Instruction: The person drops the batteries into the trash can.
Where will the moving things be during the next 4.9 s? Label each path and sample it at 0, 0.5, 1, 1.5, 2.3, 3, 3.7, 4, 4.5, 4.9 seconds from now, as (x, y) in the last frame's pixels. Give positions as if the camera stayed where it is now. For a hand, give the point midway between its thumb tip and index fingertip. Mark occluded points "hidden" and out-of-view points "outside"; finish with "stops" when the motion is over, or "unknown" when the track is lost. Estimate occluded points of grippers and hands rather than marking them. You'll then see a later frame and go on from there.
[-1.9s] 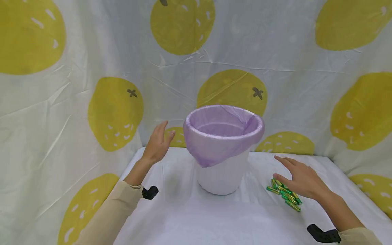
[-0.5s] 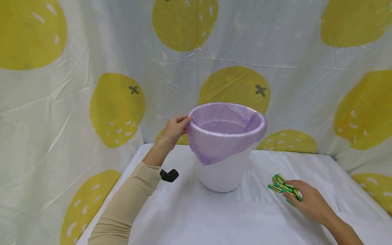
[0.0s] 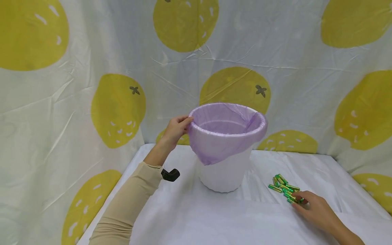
green and gold battery: (295, 204) (294, 204) (296, 199) (295, 187) (292, 159) (288, 139) (277, 124) (270, 119) (262, 115) (253, 112)
right hand: (297, 202) (298, 205) (298, 200) (297, 189) (296, 160) (292, 142) (282, 126) (275, 120) (265, 115) (257, 111)

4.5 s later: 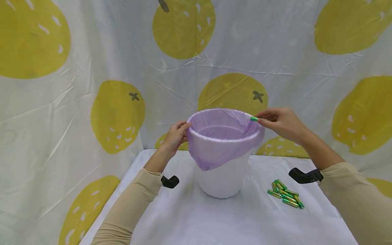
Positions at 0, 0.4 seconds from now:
green and gold battery: (258, 120) (249, 117)
right hand: (262, 120) (253, 116)

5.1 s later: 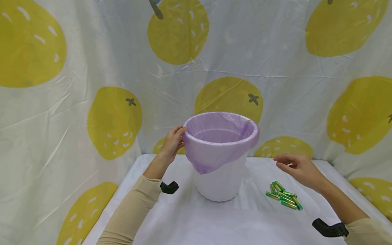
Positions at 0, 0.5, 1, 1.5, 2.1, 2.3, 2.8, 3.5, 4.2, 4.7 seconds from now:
green and gold battery: (273, 196) (273, 196) (273, 196) (273, 196) (271, 195) (271, 195) (272, 193) (273, 186) (273, 174) (274, 161)
right hand: (281, 165) (282, 177) (281, 188) (279, 195) (277, 199) (277, 198) (278, 195) (279, 188) (279, 176) (283, 163)

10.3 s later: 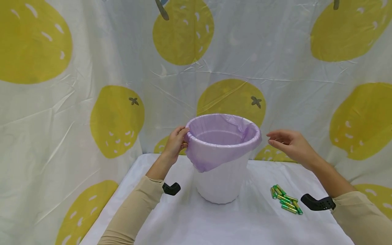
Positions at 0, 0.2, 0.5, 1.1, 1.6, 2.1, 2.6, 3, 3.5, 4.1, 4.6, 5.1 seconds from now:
green and gold battery: (289, 209) (289, 209) (289, 209) (289, 209) (289, 209) (289, 209) (289, 209) (289, 209) (289, 210) (288, 208) (286, 203) (285, 195)
right hand: (273, 140) (274, 143) (276, 149) (279, 162) (281, 173) (283, 189) (286, 201) (289, 206) (289, 209) (288, 209) (287, 203) (285, 196)

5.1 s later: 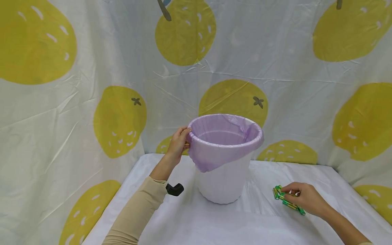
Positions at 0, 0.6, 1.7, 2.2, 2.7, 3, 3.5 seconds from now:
green and gold battery: (287, 195) (285, 181) (285, 160) (282, 145) (268, 130) (261, 125) (249, 123)
right hand: (287, 196) (286, 184) (289, 162) (283, 147) (271, 133) (263, 128) (251, 125)

